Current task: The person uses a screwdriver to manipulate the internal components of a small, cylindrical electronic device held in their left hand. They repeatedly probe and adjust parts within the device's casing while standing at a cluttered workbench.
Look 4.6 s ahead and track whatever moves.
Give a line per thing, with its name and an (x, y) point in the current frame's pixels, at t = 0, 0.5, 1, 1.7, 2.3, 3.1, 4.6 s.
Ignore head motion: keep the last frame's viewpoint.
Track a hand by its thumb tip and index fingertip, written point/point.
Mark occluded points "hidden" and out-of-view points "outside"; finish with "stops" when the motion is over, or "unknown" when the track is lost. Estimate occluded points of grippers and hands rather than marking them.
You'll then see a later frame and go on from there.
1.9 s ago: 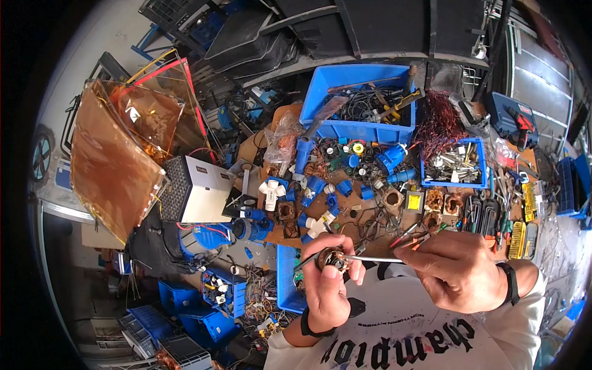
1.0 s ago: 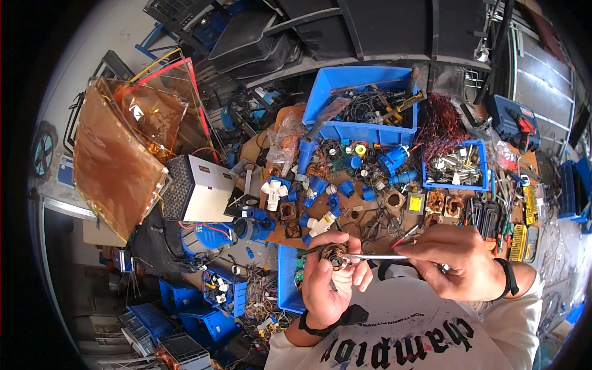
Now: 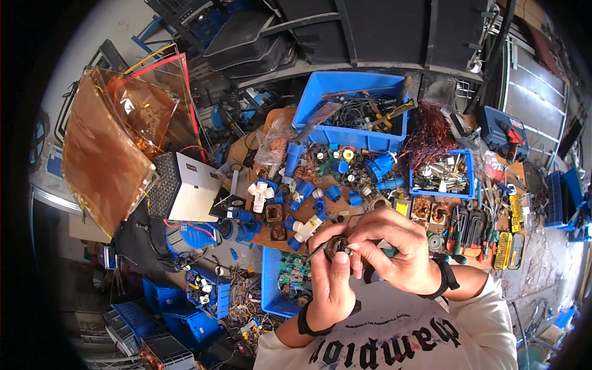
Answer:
small cylindrical metal device with copper coils: (338, 248) (340, 247) (340, 254) (345, 252) (332, 251) (327, 249) (251, 253)
screwdriver with dark green handle: (377, 249) (375, 258) (390, 257) (384, 252) (404, 237) (372, 241) (327, 165)
left hand: (340, 255)/(342, 227) (341, 252)/(348, 228) (333, 255)/(348, 231) (337, 251)/(353, 231) (319, 253)/(339, 229) (314, 247)/(341, 230) (241, 253)/(252, 240)
right hand: (359, 247)/(354, 239) (362, 245)/(361, 240) (365, 252)/(357, 243) (373, 248)/(364, 242) (370, 239)/(370, 233) (346, 248)/(345, 239) (311, 178)/(311, 178)

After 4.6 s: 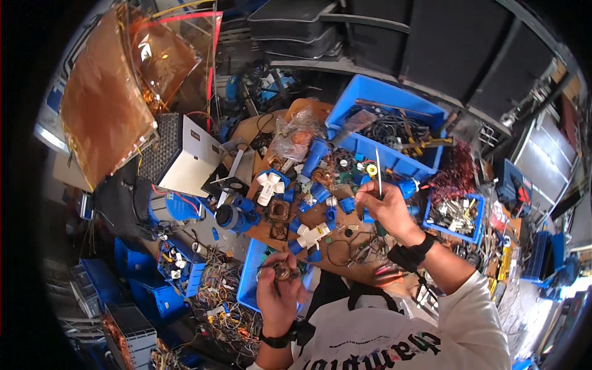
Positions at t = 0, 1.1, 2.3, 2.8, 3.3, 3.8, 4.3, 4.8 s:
small cylindrical metal device with copper coils: (280, 271) (233, 252) (373, 259) (425, 304) (424, 310) (431, 306) (428, 299) (419, 301)
screwdriver with dark green handle: (380, 190) (318, 130) (425, 253) (467, 280) (470, 283) (471, 279) (470, 281) (459, 290)
left hand: (268, 269)/(283, 257) (226, 250)/(235, 248) (363, 267)/(378, 236) (424, 315)/(429, 281) (421, 322)/(428, 285) (422, 322)/(435, 283) (420, 312)/(428, 276) (405, 312)/(416, 282)
right hand: (359, 198)/(359, 197) (309, 139)/(312, 138) (395, 264)/(391, 257) (438, 302)/(441, 301) (439, 307)/(442, 306) (441, 305)/(444, 298) (443, 301)/(449, 290) (439, 303)/(445, 290)

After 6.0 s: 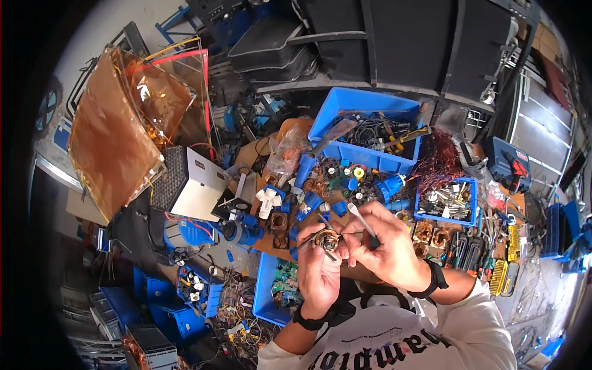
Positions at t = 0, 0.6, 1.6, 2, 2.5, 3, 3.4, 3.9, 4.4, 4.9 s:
small cylindrical metal device with copper coils: (327, 240) (264, 196) (258, 183) (258, 185) (252, 196) (244, 224) (244, 227) (247, 205) (279, 197) (341, 224)
screwdriver with dark green handle: (369, 230) (284, 183) (267, 174) (268, 175) (288, 149) (298, 143) (301, 143) (273, 158) (304, 182) (375, 215)
left hand: (314, 249)/(319, 225) (254, 198)/(264, 187) (252, 184)/(259, 178) (252, 184)/(262, 180) (246, 194)/(256, 192) (238, 223)/(245, 222) (237, 224)/(246, 226) (241, 205)/(248, 201) (275, 200)/(281, 187) (333, 229)/(337, 207)
right hand: (350, 243)/(348, 230) (275, 197)/(272, 187) (265, 179)/(262, 171) (266, 179)/(262, 171) (279, 162)/(279, 162) (292, 153)/(297, 155) (294, 152)/(299, 150) (265, 170)/(267, 169) (287, 198)/(284, 187) (360, 222)/(357, 213)

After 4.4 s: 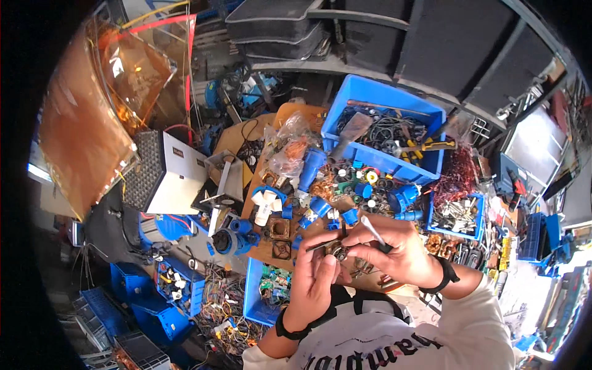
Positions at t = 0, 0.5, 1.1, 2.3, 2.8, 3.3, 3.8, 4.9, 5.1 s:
small cylindrical metal device with copper coils: (336, 251) (435, 300) (455, 317) (452, 323) (457, 321) (449, 312) (444, 309) (449, 323) (450, 325)
screwdriver with dark green handle: (378, 238) (466, 288) (488, 303) (487, 296) (488, 294) (485, 295) (489, 289) (476, 311) (477, 309)
left hand: (332, 257)/(334, 234) (431, 310)/(431, 280) (449, 323)/(456, 300) (442, 325)/(462, 320) (449, 334)/(454, 307) (442, 322)/(445, 294) (436, 318)/(443, 283) (442, 333)/(454, 304) (442, 337)/(453, 306)
right hand: (353, 257)/(348, 242) (453, 297)/(451, 287) (473, 309)/(478, 299) (464, 315)/(460, 313) (463, 310)/(467, 307) (465, 310)/(469, 305) (467, 306)/(470, 291) (480, 316)/(479, 305) (482, 315)/(483, 302)

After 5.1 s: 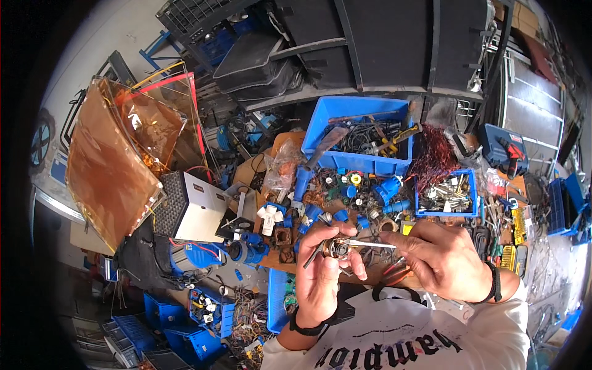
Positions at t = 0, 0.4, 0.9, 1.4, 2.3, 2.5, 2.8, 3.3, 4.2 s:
small cylindrical metal device with copper coils: (337, 248) (335, 255) (336, 260) (339, 263) (339, 264) (340, 263) (339, 261) (339, 266) (344, 258)
left hand: (330, 259)/(333, 228) (333, 268)/(332, 235) (336, 275)/(332, 241) (340, 277)/(338, 242) (330, 278)/(337, 239) (331, 277)/(338, 238) (333, 275)/(335, 237) (333, 276)/(342, 242) (347, 273)/(340, 236)
right hand: (413, 257)/(390, 234) (421, 260)/(394, 234) (424, 270)/(397, 241) (429, 272)/(400, 244) (431, 263)/(400, 238) (430, 270)/(401, 240) (424, 267)/(399, 242) (429, 262)/(398, 242) (431, 265)/(405, 237)

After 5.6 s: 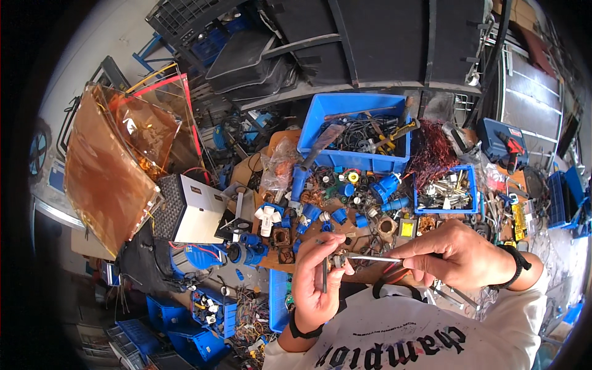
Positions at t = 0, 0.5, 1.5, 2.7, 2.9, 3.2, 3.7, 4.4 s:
small cylindrical metal device with copper coils: (336, 260) (334, 261) (330, 265) (328, 257) (323, 251) (316, 249) (328, 253) (321, 249)
screwdriver with dark green handle: (396, 260) (396, 259) (381, 269) (379, 262) (371, 259) (362, 257) (383, 261) (368, 261)
left hand: (341, 269)/(330, 241) (342, 266)/(332, 243) (333, 272)/(327, 250) (329, 261)/(327, 242) (326, 258)/(319, 237) (322, 256)/(309, 236) (333, 257)/(324, 238) (332, 255)/(313, 237)
right hand: (414, 264)/(392, 258) (414, 264)/(393, 258) (391, 276)/(376, 266) (392, 269)/(376, 259) (382, 270)/(367, 255) (373, 266)/(360, 251) (392, 270)/(378, 255) (375, 269)/(363, 253)

